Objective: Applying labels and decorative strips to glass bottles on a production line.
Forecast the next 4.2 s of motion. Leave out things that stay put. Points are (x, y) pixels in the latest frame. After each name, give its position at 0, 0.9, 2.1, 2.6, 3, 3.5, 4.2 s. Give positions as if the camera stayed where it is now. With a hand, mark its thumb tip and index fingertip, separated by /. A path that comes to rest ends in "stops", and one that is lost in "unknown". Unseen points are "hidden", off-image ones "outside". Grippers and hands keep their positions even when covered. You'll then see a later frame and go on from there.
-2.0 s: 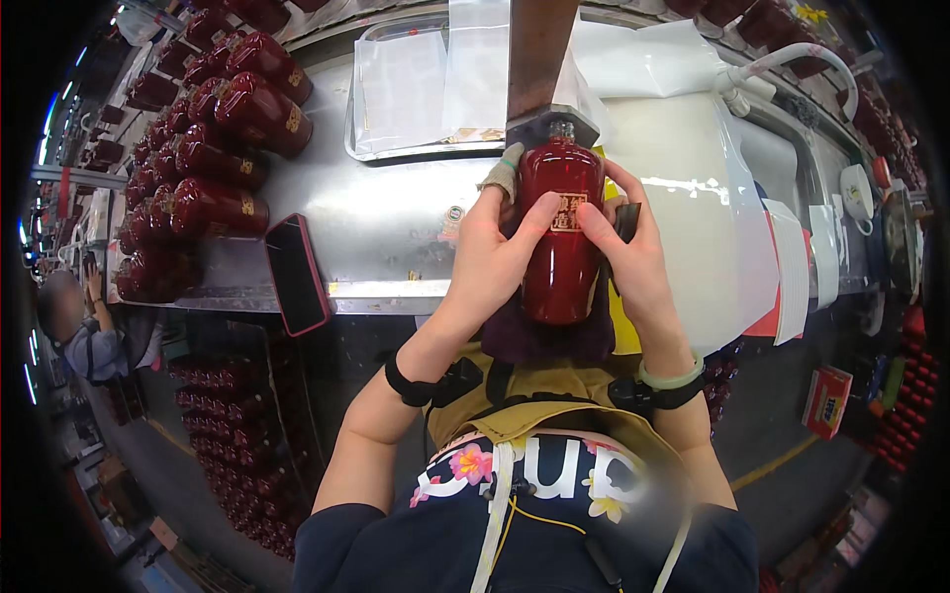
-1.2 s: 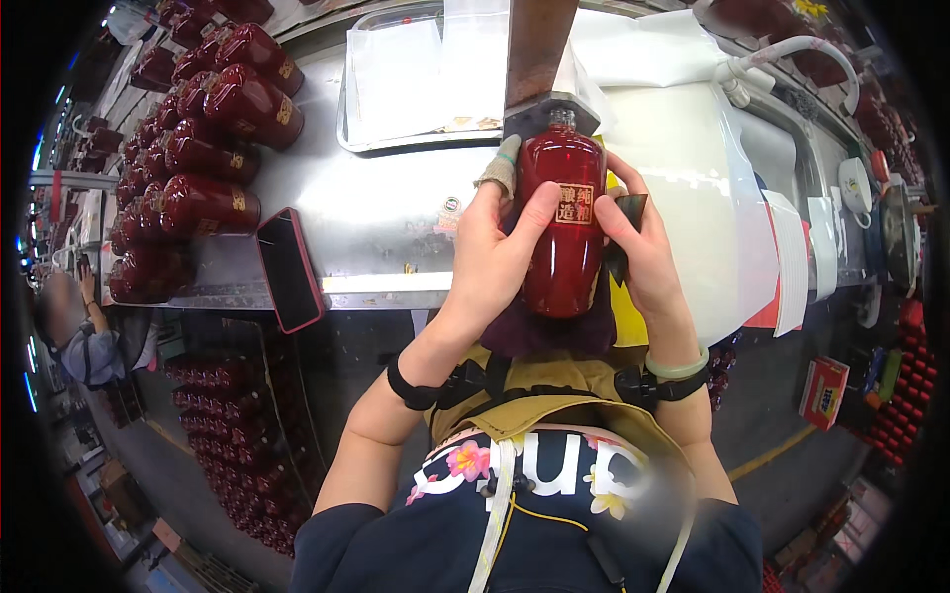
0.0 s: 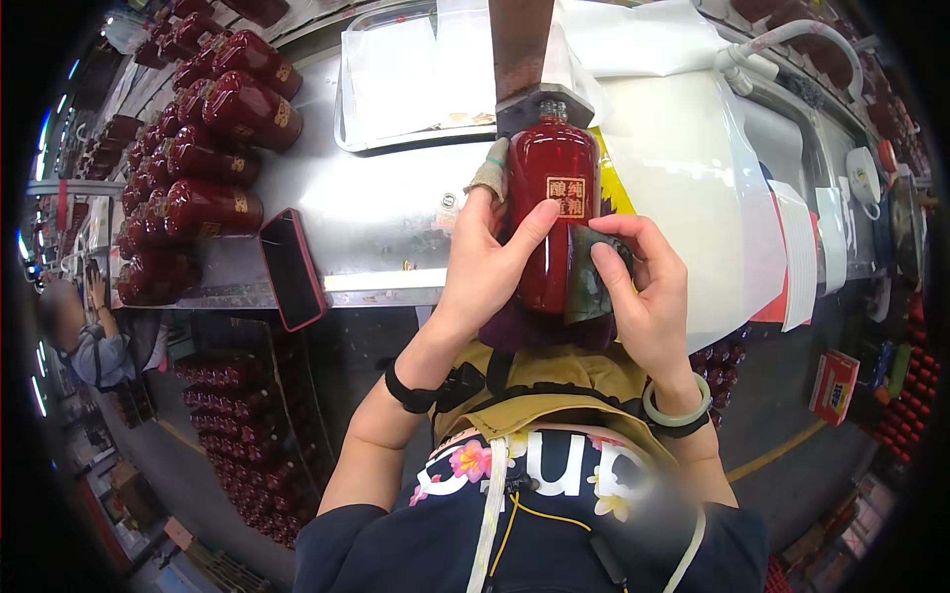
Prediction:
red glass bottle with square gold label: (554, 212) (554, 216) (555, 214) (555, 214) (556, 210) (555, 231) (237, 160)
dark squeegee card: (594, 273) (635, 239) (591, 175) (620, 162) (647, 149) (687, 132) (696, 160)
left hand: (554, 203)/(513, 147) (520, 183)/(494, 140) (520, 211)/(478, 158) (409, 220)/(455, 168) (435, 200)/(493, 164) (585, 200)/(569, 179) (269, 134)/(200, 156)
right hand: (598, 249)/(597, 228) (638, 210)/(628, 192) (597, 240)/(575, 224) (592, 299)/(560, 306) (589, 291)/(569, 293) (677, 145)/(700, 125) (711, 156)/(712, 138)

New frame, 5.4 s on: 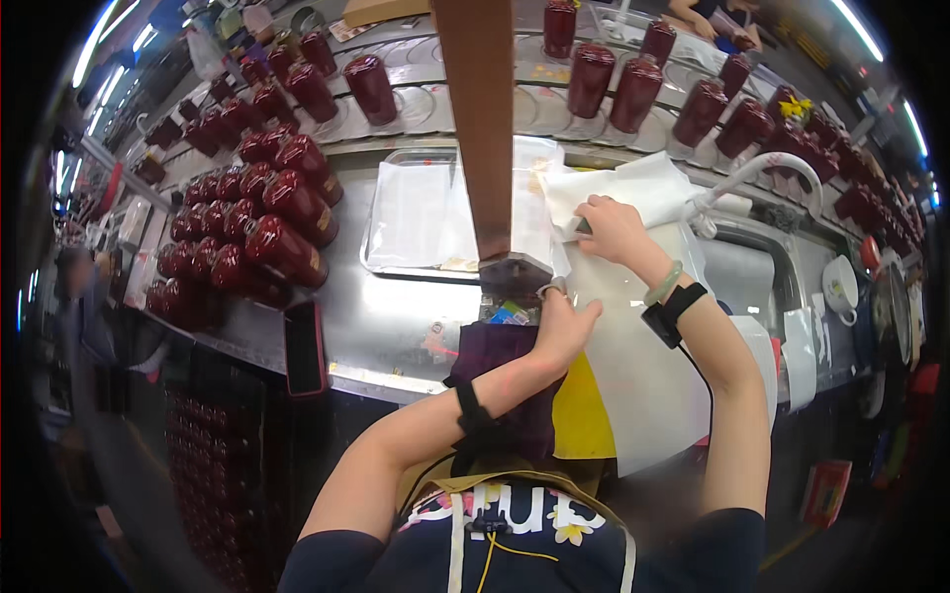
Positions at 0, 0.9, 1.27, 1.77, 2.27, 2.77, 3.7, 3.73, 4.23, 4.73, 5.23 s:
dark squeegee card: (583, 225) (658, 362) (674, 395) hidden hidden hidden hidden hidden hidden hidden hidden
large blank white backing sheets: (638, 311) (656, 295) (747, 314) (716, 411) (748, 502) (715, 442) hidden hidden hidden hidden hidden
large sheet of gold decals: (739, 276) (739, 276) (739, 276) (739, 276) (739, 276) (739, 276) (739, 276) (739, 276) (715, 277) (708, 279) (743, 280)
left hand: (594, 307)/(572, 287) (594, 291)/(582, 267) (651, 374)/(681, 354) (674, 386)/(667, 367) (703, 554)/(733, 504) (646, 418)/(671, 392) (675, 291)/(686, 265) (678, 295)/(690, 268) (703, 277)/(713, 254) (700, 276)/(708, 253) (724, 290)/(733, 255)
right hand: (583, 240)/(584, 221) (669, 320)/(663, 319) (682, 369)/(686, 350) (673, 433)/(684, 417) (683, 541)/(701, 526) (711, 410)/(706, 397) (809, 354)/(813, 348) (802, 340)/(805, 334) (752, 297)/(758, 303) (744, 276)/(753, 293) (751, 265)/(761, 283)

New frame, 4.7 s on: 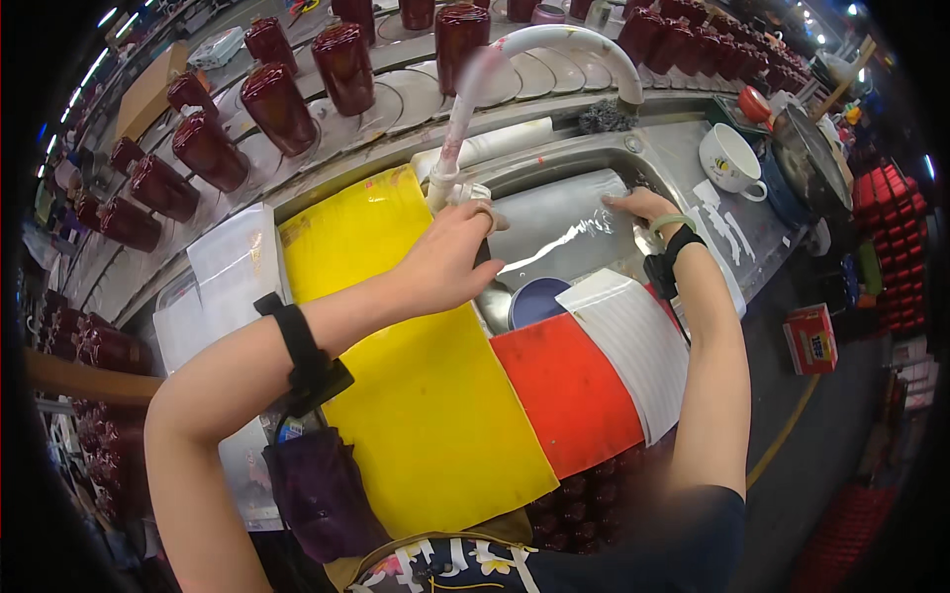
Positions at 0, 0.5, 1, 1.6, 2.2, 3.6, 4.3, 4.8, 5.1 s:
dark squeegee card: hidden hidden hidden hidden (717, 188) (542, 392) hidden hidden hidden
large sheet of gold decals: (557, 227) (589, 222) (556, 208) (599, 203) (662, 164) (410, 261) (453, 353) (457, 355) (437, 395)
left hand: (498, 266)/(503, 226) (559, 253)/(554, 202) (649, 248)/(620, 181) (623, 206)/(638, 157) (677, 17)/(697, 2) (284, 38)/(304, 5) (332, 187)/(335, 175) (342, 188)/(341, 169) (389, 222)/(374, 181)
right hand: (603, 203)/(627, 212) (601, 190)/(627, 204) (585, 154)/(608, 163) (628, 108)/(634, 121) (755, 119)/(705, 113) (517, 343)/(522, 324) (563, 427)/(560, 403) (573, 436)/(579, 415) (583, 422)/(596, 407)

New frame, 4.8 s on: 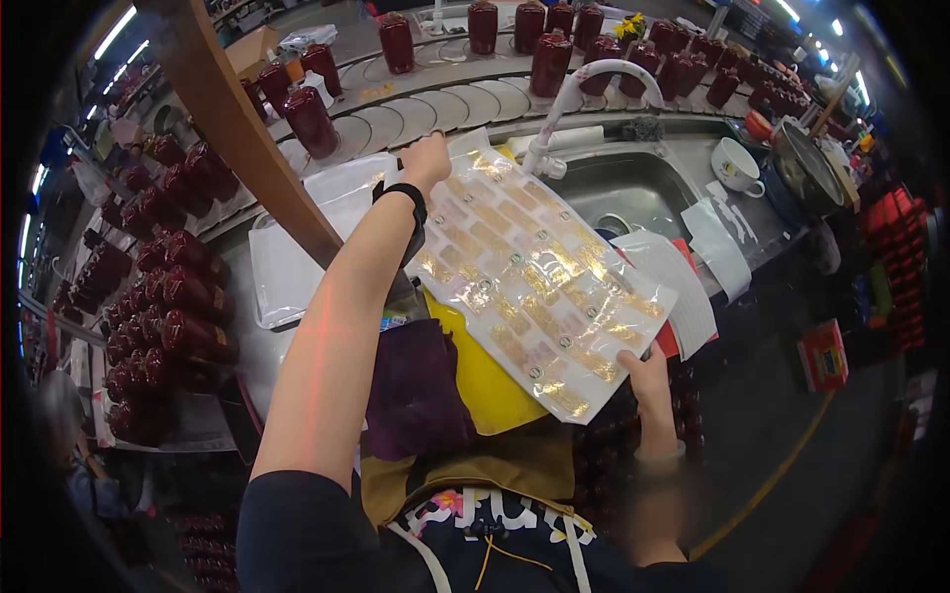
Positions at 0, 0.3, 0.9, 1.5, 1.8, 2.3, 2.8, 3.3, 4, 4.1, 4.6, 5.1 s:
large sheet of gold decals: (534, 274) (530, 282) (519, 292) (512, 275) stops
red glass bottle with ornate gold band: hidden hidden hidden hidden hidden hidden (119, 433) (133, 432) (293, 401) (347, 390) (387, 348) (387, 346)
left hand: (439, 158)/(437, 145) (493, 173)/(482, 146) (537, 270)/(525, 238) (347, 375)/(337, 338) (343, 372)/(333, 337) (326, 375)/(311, 343) (150, 437)/(135, 448) (148, 428)/(140, 430) (309, 425)/(291, 383) (367, 395)/(358, 364) (389, 338)/(380, 331) (418, 389)/(358, 332)
right hand: (620, 349)/(622, 338) (626, 343)/(635, 334) (663, 307)/(671, 295) (622, 297)/(623, 274) (631, 278)/(643, 259) (631, 250)/(641, 245) (627, 213)/(633, 212) (597, 239)/(599, 235) (363, 461)/(337, 363) (388, 474)/(371, 349) (417, 412)/(408, 317) (689, 332)/(695, 325)

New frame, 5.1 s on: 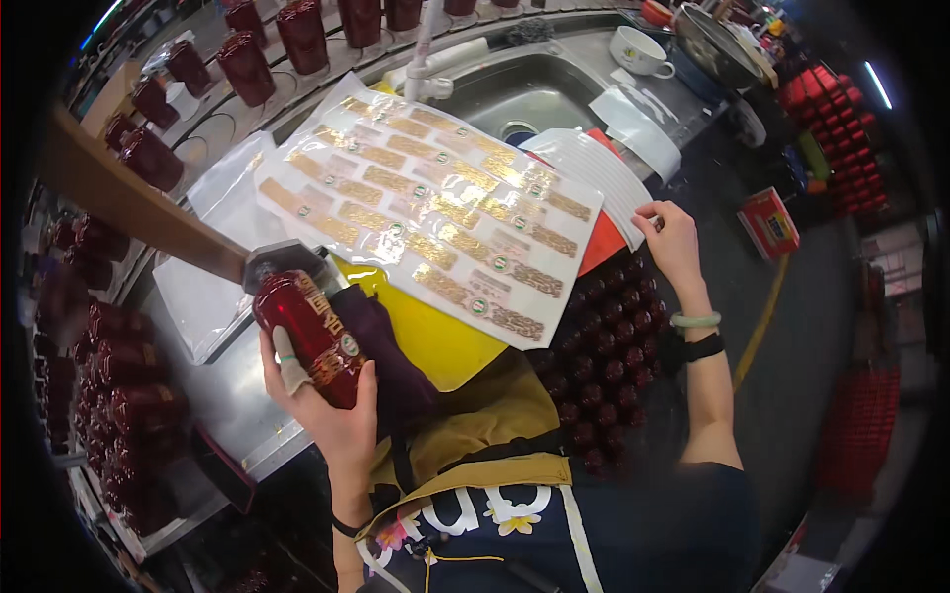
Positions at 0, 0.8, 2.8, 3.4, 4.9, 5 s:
small white striped backing sheet: (606, 178) (604, 179) (466, 47) (354, 161) hidden hidden
thin gold decorative strip: hidden hidden hidden (374, 68) hidden (270, 273)
left hand: (362, 369)/(276, 331) (356, 371)/(278, 330) (397, 72)/(373, 4) (357, 72)/(365, 41) (255, 247)/(240, 201) (260, 276)/(240, 228)
right hand: (632, 223)/(636, 214) (645, 242)/(647, 239) outside (414, 80)/(405, 65) (663, 255)/(662, 251) (690, 259)/(694, 252)

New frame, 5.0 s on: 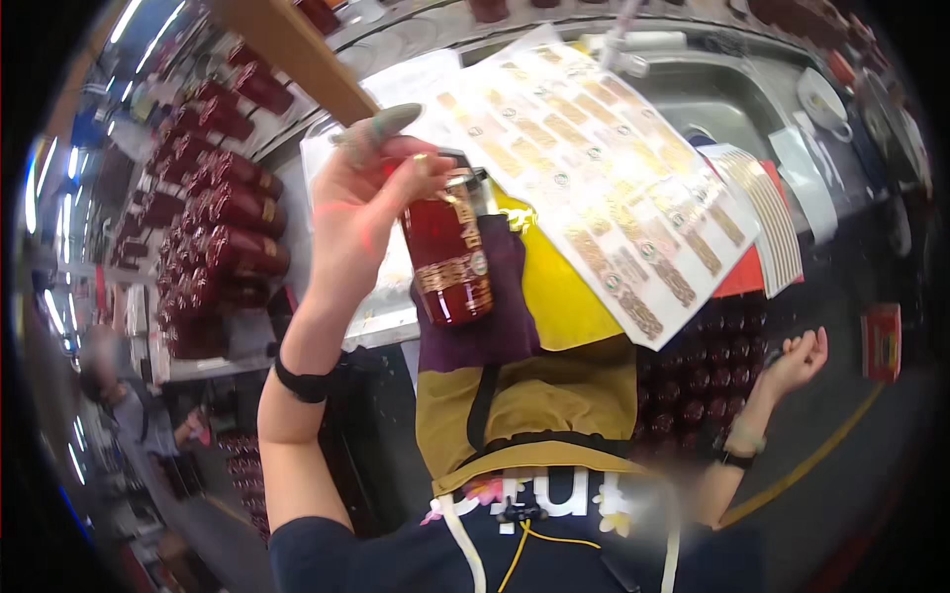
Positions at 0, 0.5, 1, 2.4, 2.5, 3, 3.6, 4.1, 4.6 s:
dark squeegee card: hidden (566, 292) (564, 306) (532, 316) stops
thin gold decorative strip: (430, 163) (509, 290) (517, 306) (474, 318) stops
left hand: (420, 162)/(413, 114) (506, 347)/(515, 329) (506, 377)/(515, 366) (453, 318)/(423, 269) (453, 318)/(423, 269) (442, 314)/(425, 269) unknown
right hand: (810, 333)/(816, 327) (524, 258)/(493, 272) (535, 232)/(514, 236) (491, 312)/(506, 311) (492, 312)/(509, 311) stops

